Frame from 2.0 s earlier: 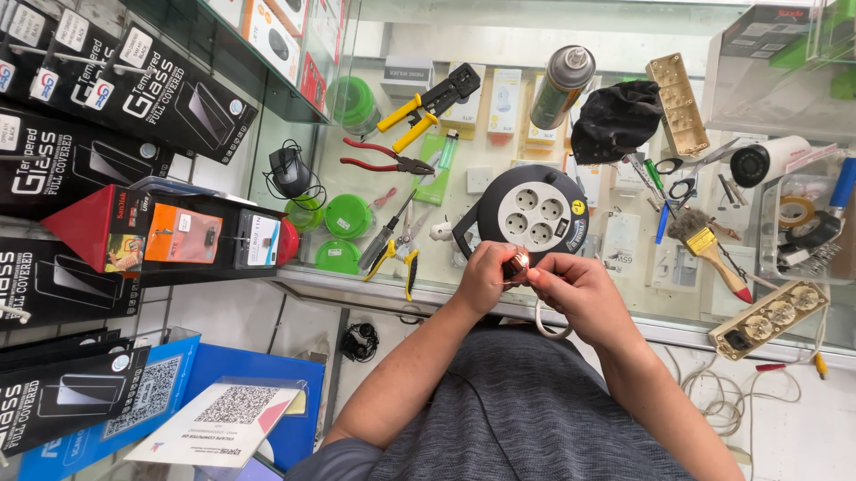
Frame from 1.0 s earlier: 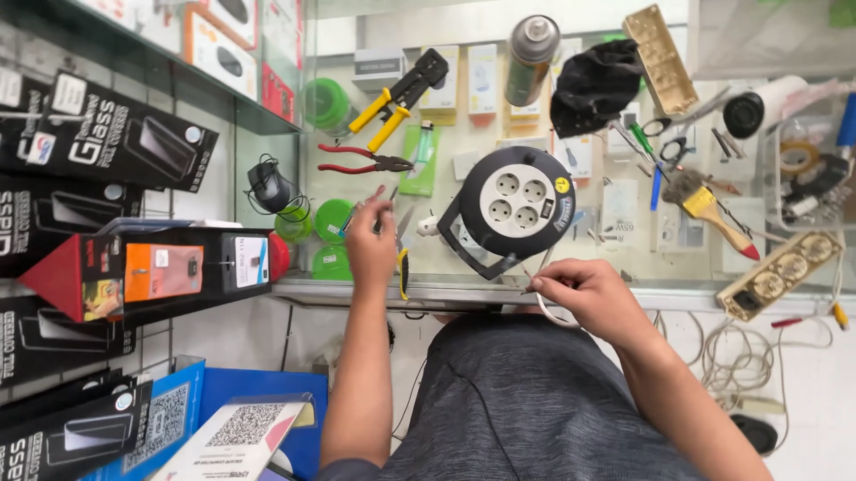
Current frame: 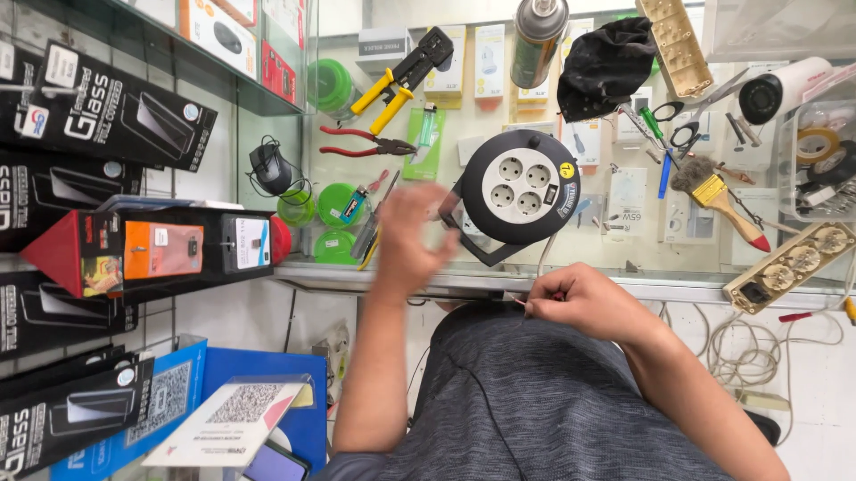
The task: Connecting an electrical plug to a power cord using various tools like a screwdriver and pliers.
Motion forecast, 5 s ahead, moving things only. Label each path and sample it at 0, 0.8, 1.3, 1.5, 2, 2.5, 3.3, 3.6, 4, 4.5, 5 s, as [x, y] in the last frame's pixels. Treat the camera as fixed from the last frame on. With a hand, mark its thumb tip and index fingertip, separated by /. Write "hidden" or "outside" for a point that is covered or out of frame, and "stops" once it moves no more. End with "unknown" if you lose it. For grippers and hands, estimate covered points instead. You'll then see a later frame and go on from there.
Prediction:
white power cord: [535, 283] [528, 266] [549, 306] [544, 308] [546, 318] [572, 314] [569, 312] [586, 302] [592, 259] [510, 292] [510, 290]
red electrical plug: hidden hidden hidden hidden hidden hidden [621, 250] [614, 239] [639, 246] [641, 265] [643, 269]
left hand: [451, 237]/[442, 205] [507, 277]/[511, 275] [396, 231]/[404, 228] [379, 222]/[378, 229] [544, 267]/[543, 256] [450, 278]/[444, 272] [561, 261]/[557, 225] [603, 240]/[607, 225] [584, 255]/[597, 262] [600, 271]/[608, 283] [604, 268]/[608, 285]
right hand: [531, 303]/[528, 312] [522, 288]/[518, 297] [543, 283]/[539, 291] [559, 249]/[553, 258] [568, 262]/[561, 269] [658, 250]/[647, 248] [616, 269]/[651, 206] [607, 255]/[630, 208] [633, 259]/[646, 227] [616, 282]/[647, 256] [622, 283]/[646, 254]

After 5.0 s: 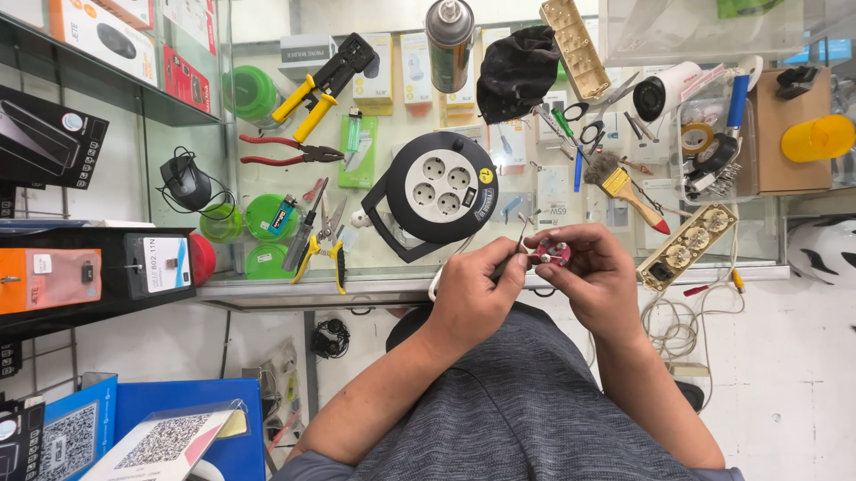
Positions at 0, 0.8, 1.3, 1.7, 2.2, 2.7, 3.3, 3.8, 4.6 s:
white power cord: [435, 283] [430, 287] [431, 292] [428, 288] [428, 287] [429, 289] [428, 289] [431, 290] [492, 241]
red electrical plug: [556, 253] [536, 248] [534, 244] [532, 244] [532, 240] [529, 244] [525, 247] [533, 246] [524, 251]
left hand: [519, 254]/[526, 270] [510, 258]/[518, 275] [504, 252]/[500, 238] [506, 251]/[511, 250] [507, 248]/[515, 248] [504, 250]/[511, 249] [529, 268]/[508, 245] [517, 263]/[517, 251] [499, 253]/[506, 256]
right hand: [540, 268]/[558, 238] [543, 266]/[546, 256] [539, 257]/[540, 255] [537, 259]/[546, 248] [536, 257]/[546, 247] [531, 259]/[537, 254] [526, 260]/[527, 257] [535, 260]/[541, 252] [525, 264]/[542, 242]

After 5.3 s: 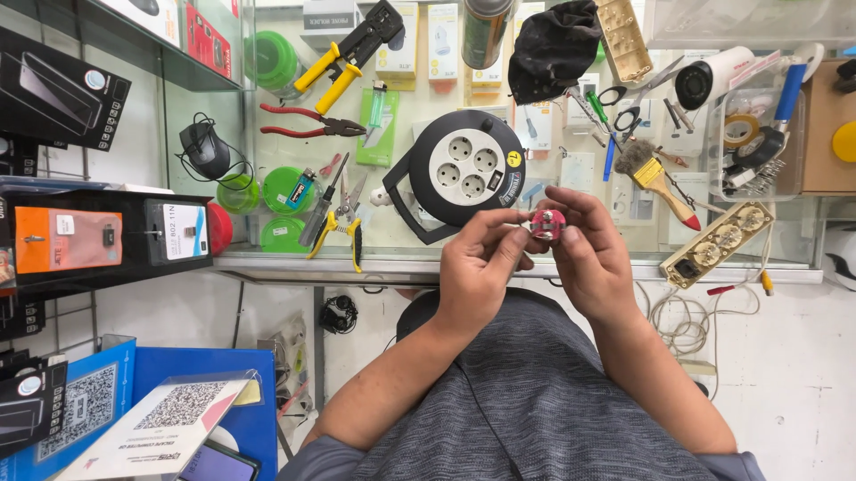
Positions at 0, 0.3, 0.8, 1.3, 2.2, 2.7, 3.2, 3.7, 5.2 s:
white power cord: [519, 227] [521, 227] [529, 232] [532, 232] [509, 284] [523, 303] [523, 296] [520, 284] [539, 298]
red electrical plug: [547, 223] [548, 228] [558, 228] [560, 228] [539, 218] [622, 243] [631, 239] [597, 191] [619, 250]
red-handled pliers: [322, 126] [322, 126] [322, 126] [322, 126] [322, 126] [322, 126] [313, 137] [399, 238] [503, 264]
left hand: [525, 228]/[531, 213] [521, 229]/[526, 214] [529, 235]/[539, 211] [530, 238]/[532, 206] [510, 246]/[475, 183] [316, 156]/[305, 121] [290, 141]/[290, 129] [415, 234]/[422, 252] [515, 281]/[503, 283]
right hand: [567, 233]/[550, 199] [546, 247]/[554, 207] [558, 246]/[559, 210] [557, 246]/[559, 211] [547, 226]/[544, 204] [623, 255]/[645, 243] [629, 255]/[641, 244] [596, 204]/[609, 198] [613, 268]/[630, 269]

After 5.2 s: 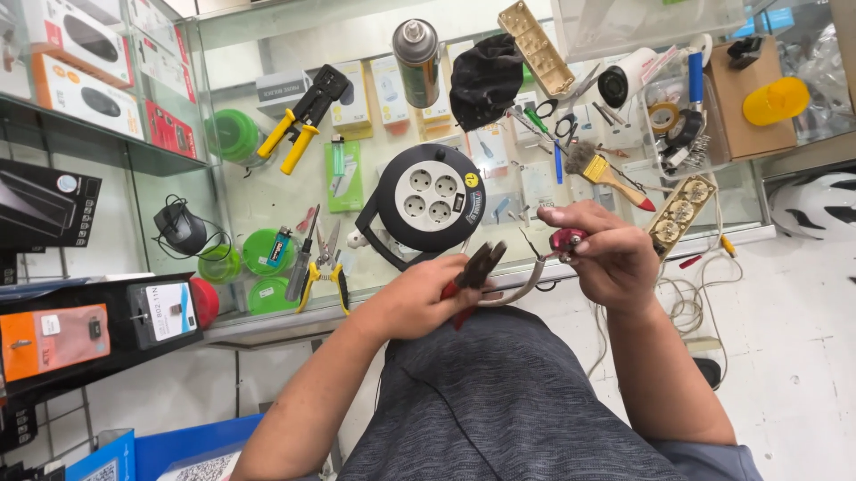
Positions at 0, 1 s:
red-handled pliers: [471, 275] [480, 254]
left hand: [485, 289]/[476, 294] [451, 252]/[466, 235]

